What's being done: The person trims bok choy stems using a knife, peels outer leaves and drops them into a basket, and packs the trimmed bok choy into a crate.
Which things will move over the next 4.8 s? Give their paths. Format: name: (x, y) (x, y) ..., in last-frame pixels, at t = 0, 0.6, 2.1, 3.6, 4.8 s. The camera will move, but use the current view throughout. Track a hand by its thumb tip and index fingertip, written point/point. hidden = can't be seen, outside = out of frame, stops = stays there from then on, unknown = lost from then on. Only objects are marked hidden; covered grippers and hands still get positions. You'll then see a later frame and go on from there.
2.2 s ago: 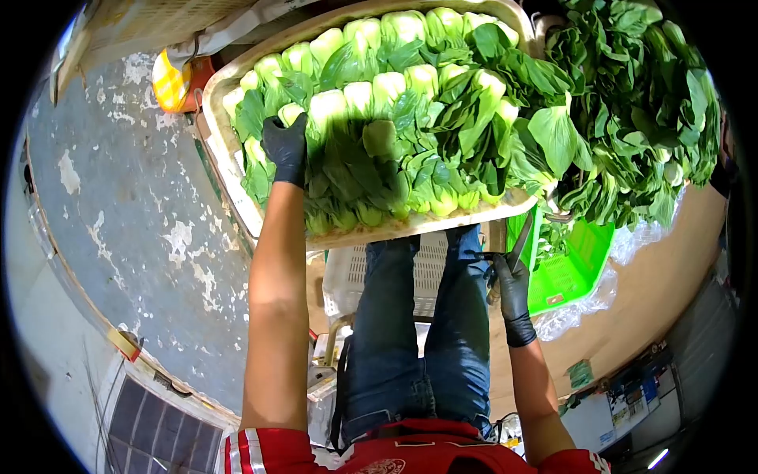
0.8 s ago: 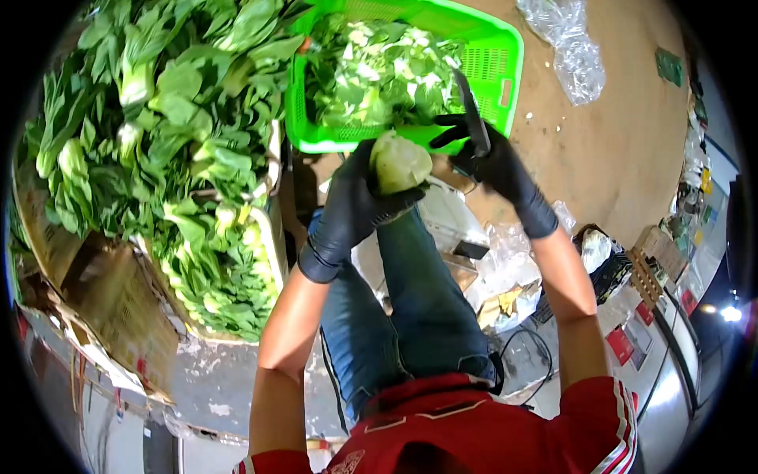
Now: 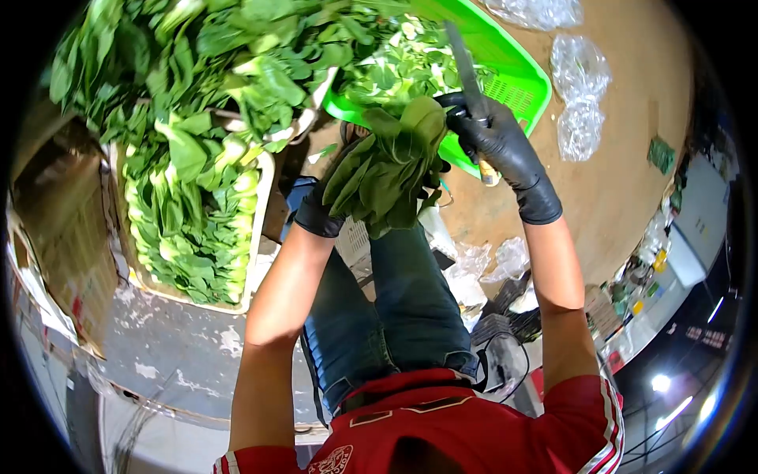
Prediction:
knife: (469, 85) (336, 124) (451, 134) (457, 76) (340, 170)
bok choy head: (388, 166) (200, 234) hidden hidden hidden
bok choy head: (170, 256) (170, 256) (388, 187) (409, 193) (118, 205)
left hand: (368, 125)/(403, 119) (196, 244)/(188, 218) (401, 228)/(361, 145) (414, 144)/(439, 142) (178, 260)/(168, 260)
right hand: (452, 122)/(448, 113) (338, 154)/(345, 161) (444, 152)/(454, 149) (452, 132)/(452, 104) (338, 185)/(349, 184)

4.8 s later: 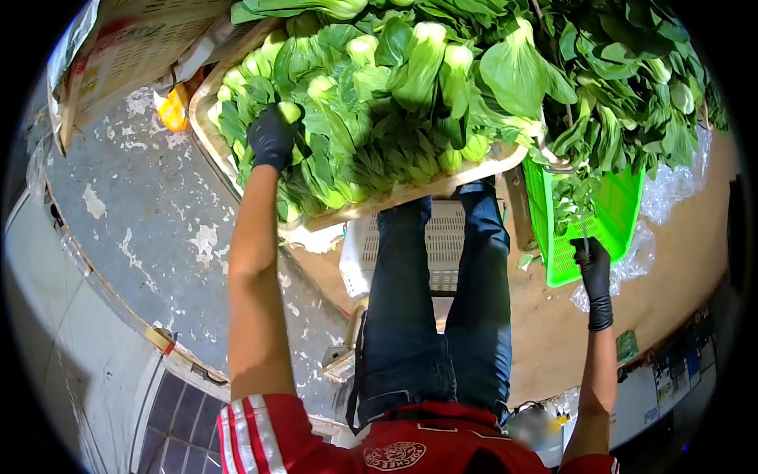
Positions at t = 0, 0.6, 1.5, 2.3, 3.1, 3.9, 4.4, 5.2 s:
knife: (585, 237) (598, 303) (653, 285) (631, 253) (579, 258) (650, 305) (666, 304) (608, 100)
bok choy head: (290, 118) (604, 286) (634, 301) (484, 101) hidden hidden hidden hidden
bok choy head: (329, 104) (329, 104) (329, 104) (329, 104) (502, 211) (618, 301) (626, 331) (549, 150)
left hand: (296, 126)/(279, 113) (594, 316)/(609, 264) (644, 298)/(644, 276) (445, 119)/(426, 105) (525, 235)/(516, 171) (647, 303)/(646, 285) (648, 316)/(654, 300) (350, 152)/(346, 148)
right hand: (577, 245)/(578, 248) (610, 305)/(617, 301) (644, 295)/(644, 284) (618, 265)/(619, 258) (593, 266)/(599, 266) (636, 310)/(649, 291) (661, 323)/(657, 297) (601, 131)/(582, 123)

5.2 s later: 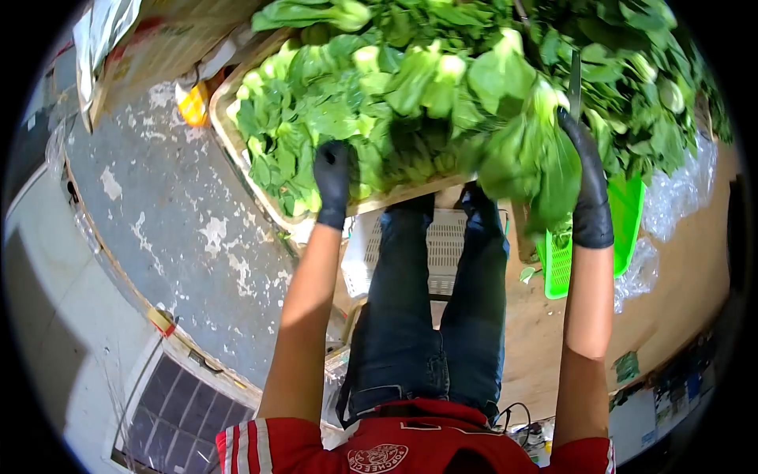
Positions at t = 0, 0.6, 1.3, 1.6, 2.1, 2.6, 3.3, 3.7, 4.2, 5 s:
knife: (576, 89) (538, 192) (527, 204) (502, 222) (615, 310) (635, 318) (649, 321) (655, 321) (556, 131) (510, 196)
bok choy head: (531, 148) (452, 73) stops
bok choy head: hidden (252, 103) (251, 121) (459, 225) (593, 276) (612, 298) (602, 333) (607, 349) (487, 171) (463, 169)
bok choy head: hidden (246, 83) (246, 83) hidden hidden hidden hidden hidden (278, 79) (237, 101)
left hand: (344, 148)/(341, 145) (242, 91)/(238, 92) (263, 120)/(231, 114) (458, 256)/(456, 176) (610, 311)/(628, 276) (626, 327)/(647, 290) (635, 332)/(639, 317) (638, 288)/(653, 268) (285, 92)/(273, 89) (245, 113)/(207, 87)
right hand: (568, 119)/(553, 114) (528, 203)/(522, 203) (507, 224)/(505, 220) (496, 269)/(522, 200) (619, 319)/(625, 320) (623, 322)/(627, 313) (632, 336)/(635, 315) (639, 343)/(631, 319) (522, 162)/(531, 139) (475, 211)/(485, 179)

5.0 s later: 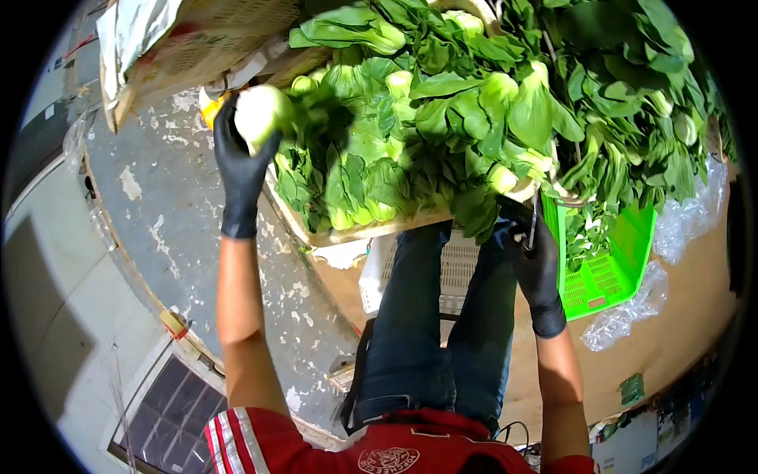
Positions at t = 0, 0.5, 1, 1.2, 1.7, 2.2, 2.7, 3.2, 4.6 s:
knife: (533, 225) (590, 294) (598, 343) (616, 306) (641, 347) (656, 318) (536, 164) (528, 237) (654, 332)
bok choy head: (275, 115) (560, 292) (594, 323) (602, 340) (613, 354) (619, 345) (478, 198) (439, 170) (439, 170)
bok choy head: hidden hidden hidden hidden hidden hidden (271, 112) (299, 98) (640, 331)
left hand: (284, 129)/(245, 98) (566, 333)/(574, 269) (597, 351)/(622, 314) (605, 360)/(634, 330) (632, 343)/(646, 333) (607, 266)/(607, 251) (281, 115)/(273, 110) (313, 107)/(285, 92) (650, 333)/(648, 321)
right hand: (500, 238)/(511, 207) (562, 325)/(589, 284) (604, 348)/(607, 346) (602, 327)/(602, 326) (629, 358)/(634, 339) (646, 334)/(639, 316) (516, 179)/(513, 178) (506, 245)/(504, 257) (645, 336)/(651, 330)

